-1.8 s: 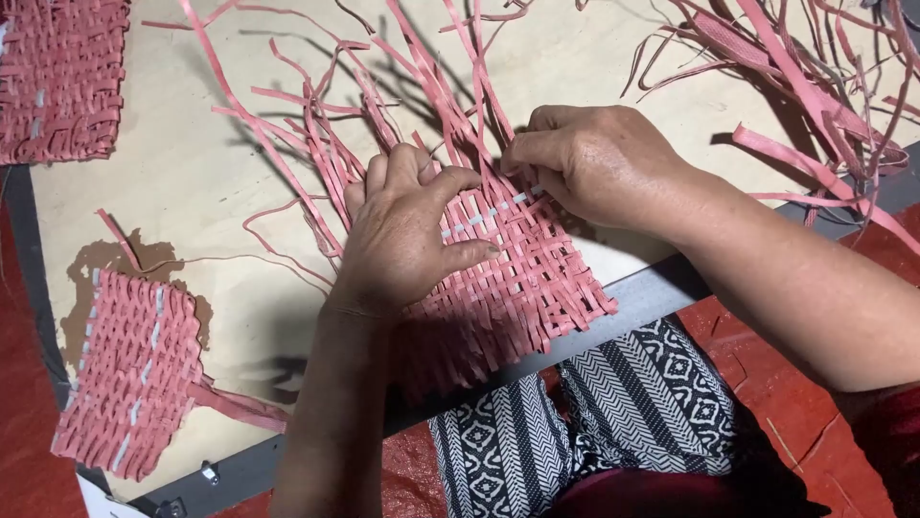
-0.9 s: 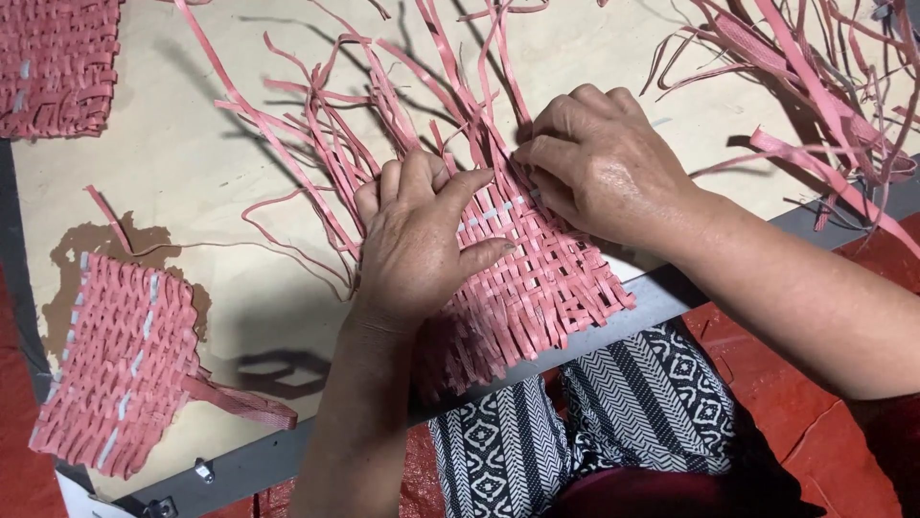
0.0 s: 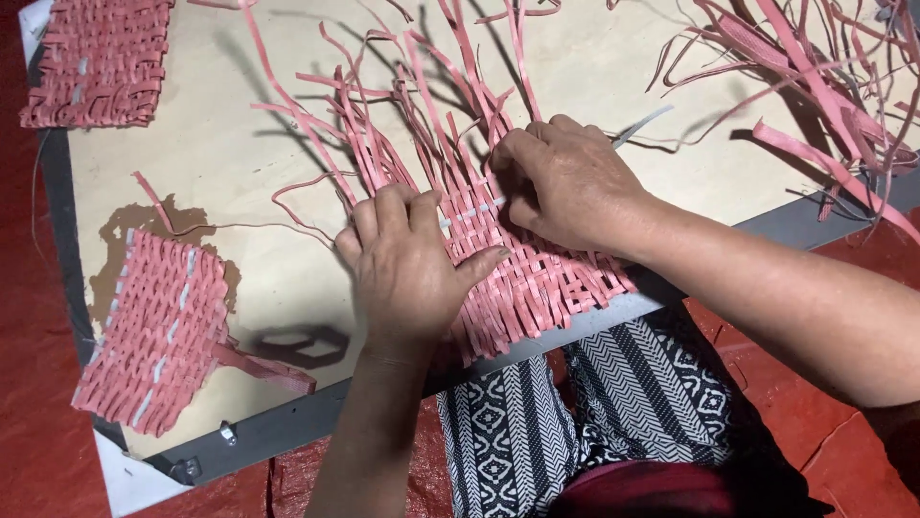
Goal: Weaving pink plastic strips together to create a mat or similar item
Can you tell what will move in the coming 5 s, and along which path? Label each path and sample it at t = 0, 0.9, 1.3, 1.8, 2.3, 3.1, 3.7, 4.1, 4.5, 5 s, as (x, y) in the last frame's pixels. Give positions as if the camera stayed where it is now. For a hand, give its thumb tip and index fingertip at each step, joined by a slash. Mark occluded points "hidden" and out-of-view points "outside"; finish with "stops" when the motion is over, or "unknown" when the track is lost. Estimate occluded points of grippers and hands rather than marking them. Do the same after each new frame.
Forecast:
left hand: (507, 251)/(434, 199) (507, 245)/(425, 205) (507, 246)/(425, 211) (509, 245)/(426, 208) (505, 240)/(418, 190) (517, 235)/(436, 214) (375, 271)/(361, 219) (409, 267)/(368, 214) (410, 270)/(379, 246) (403, 269)/(370, 253)
right hand: (517, 202)/(505, 167) (531, 197)/(514, 143) (542, 150)/(527, 143) (545, 171)/(546, 160) (513, 189)/(511, 169) (514, 196)/(515, 174) (512, 196)/(517, 162) (517, 187)/(516, 165) (517, 186)/(515, 164) (526, 180)/(521, 165)

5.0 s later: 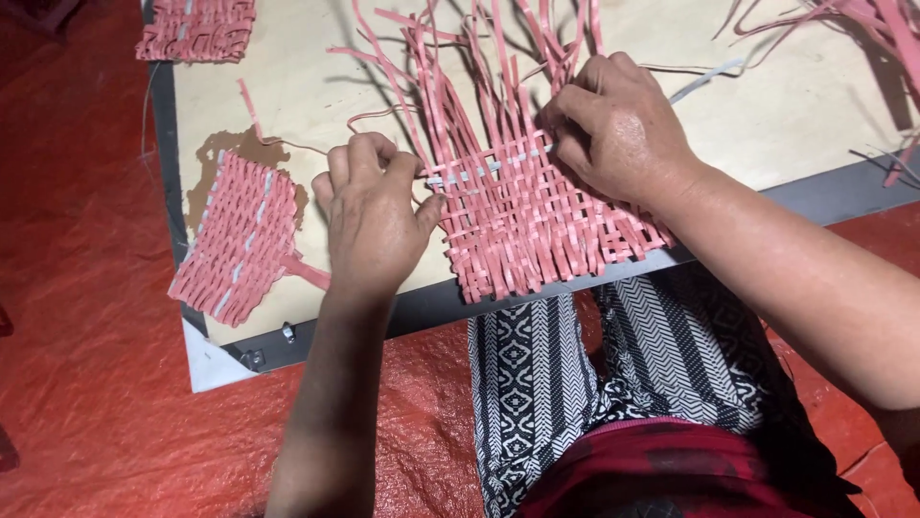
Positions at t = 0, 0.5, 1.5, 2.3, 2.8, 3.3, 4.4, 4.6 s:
left hand: (440, 203)/(411, 184) (556, 182)/(501, 130) (555, 141)/(543, 109) (533, 131)/(535, 123) (534, 127)/(532, 125) (538, 130)/(527, 116) (566, 150)/(549, 138) (561, 146)/(547, 139)
right hand: (564, 128)/(561, 112) (707, 28)/(675, 20) (649, 107)/(625, 103) (618, 103)/(607, 118) (587, 83)/(589, 86) (607, 81)/(613, 70) (603, 97)/(602, 98) (580, 145)/(577, 123)

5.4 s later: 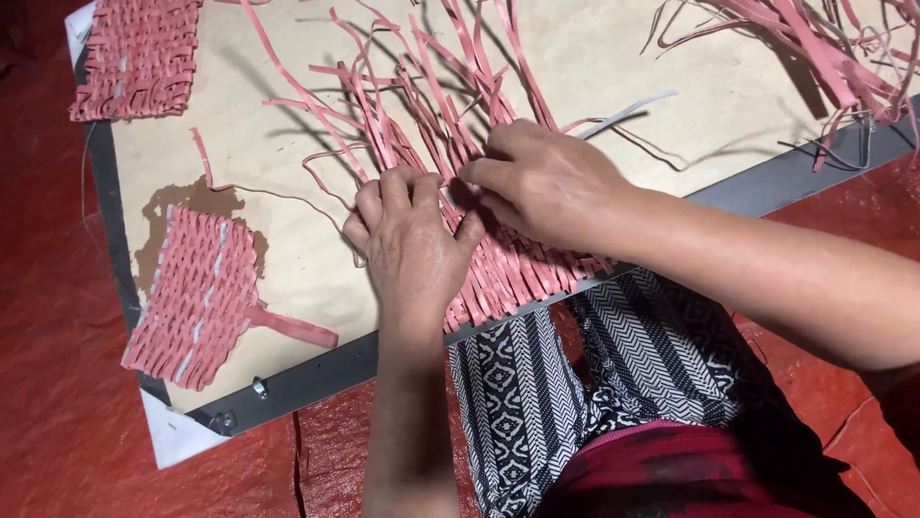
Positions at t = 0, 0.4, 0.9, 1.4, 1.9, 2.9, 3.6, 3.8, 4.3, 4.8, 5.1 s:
left hand: (475, 221)/(439, 187) (480, 224)/(439, 203) (414, 238)/(359, 196) (415, 238)/(339, 176) (389, 239)/(343, 177) (368, 214)/(368, 203) (376, 227)/(347, 210) (370, 218)/(344, 210) (375, 253)/(367, 220) (355, 246)/(357, 218) (332, 240)/(332, 222)
right hand: (490, 197)/(475, 181) (481, 202)/(457, 190) (464, 189)/(446, 182) (427, 215)/(408, 195) (427, 213)/(413, 200) (420, 215)/(413, 211) (421, 220)/(415, 212) (420, 220)/(415, 212) (422, 224)/(412, 212) stops

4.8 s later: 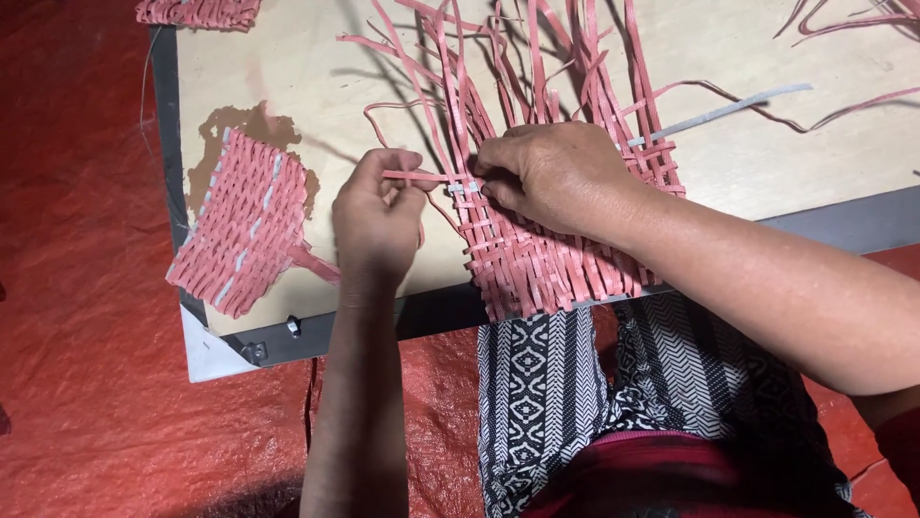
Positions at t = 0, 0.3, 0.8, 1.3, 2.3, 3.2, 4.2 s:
left hand: (417, 196)/(424, 167) (395, 185)/(397, 166) (401, 172)/(416, 159) (449, 176)/(448, 173) (431, 183)/(432, 181) (429, 176)/(430, 186) (431, 181)/(427, 194)

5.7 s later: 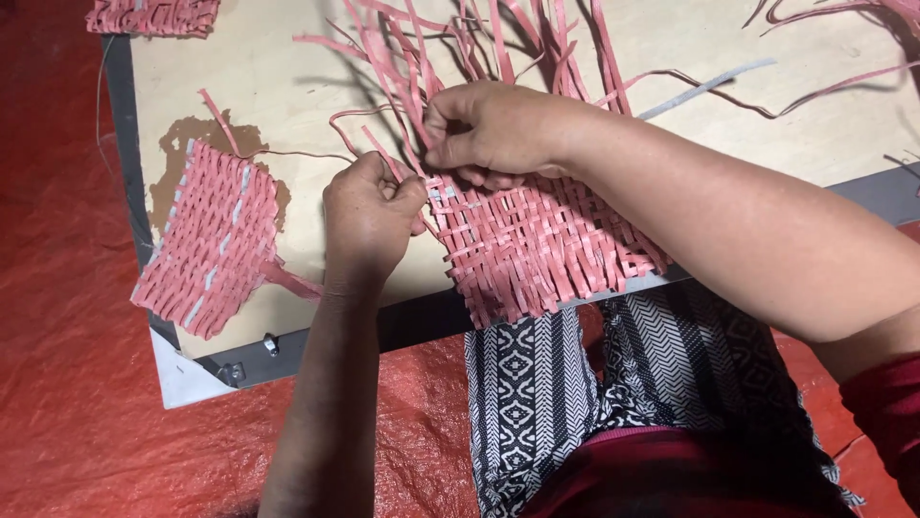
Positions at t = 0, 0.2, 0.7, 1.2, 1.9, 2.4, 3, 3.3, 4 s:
left hand: (408, 186)/(398, 200) (408, 187)/(404, 198) (425, 181)/(410, 194) (417, 178)/(392, 198) (428, 179)/(409, 191) (431, 184)/(414, 183) (423, 167)/(414, 198) (414, 183)/(409, 193) (421, 179)/(403, 198)
right hand: (430, 162)/(442, 155) (436, 153)/(451, 153) (431, 156)/(452, 155) (435, 152)/(456, 151) (435, 148)/(454, 154) (435, 148)/(452, 159) (463, 178)/(454, 161) (452, 184)/(456, 180) (456, 172)/(461, 171)

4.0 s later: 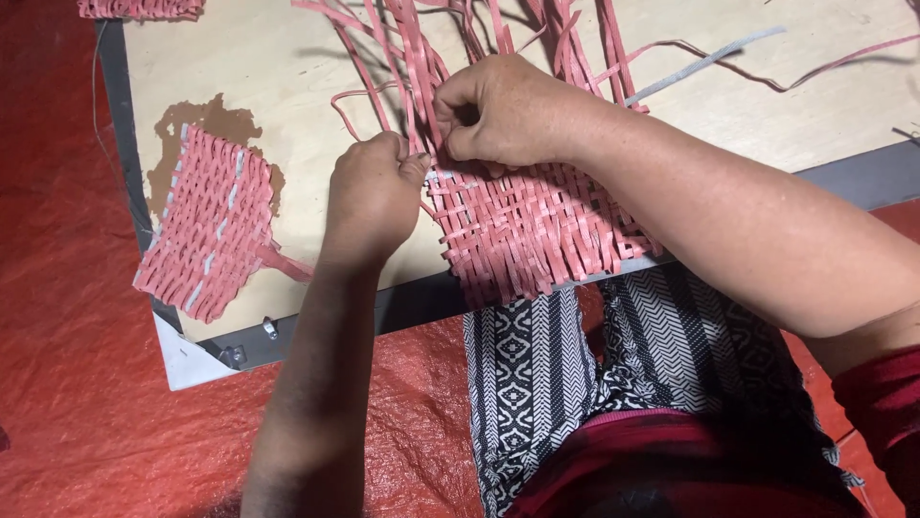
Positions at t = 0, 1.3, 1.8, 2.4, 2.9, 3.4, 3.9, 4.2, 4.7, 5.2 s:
left hand: (420, 157)/(401, 177) (445, 150)/(440, 135) (450, 154)/(443, 138) (449, 153)/(442, 134) (448, 150)/(451, 131) (441, 151)/(453, 132) (439, 151)/(439, 146) (436, 151)/(442, 141) (457, 138)/(453, 132) (472, 147)/(472, 127)
right hand: (454, 148)/(458, 146) (485, 95)/(469, 73) (460, 131)/(468, 71) (460, 133)/(469, 103) (460, 120)/(473, 108) (486, 120)/(477, 112) (490, 132)/(472, 125) (470, 130)/(466, 123) (457, 121)/(465, 90) (457, 82)/(475, 95)

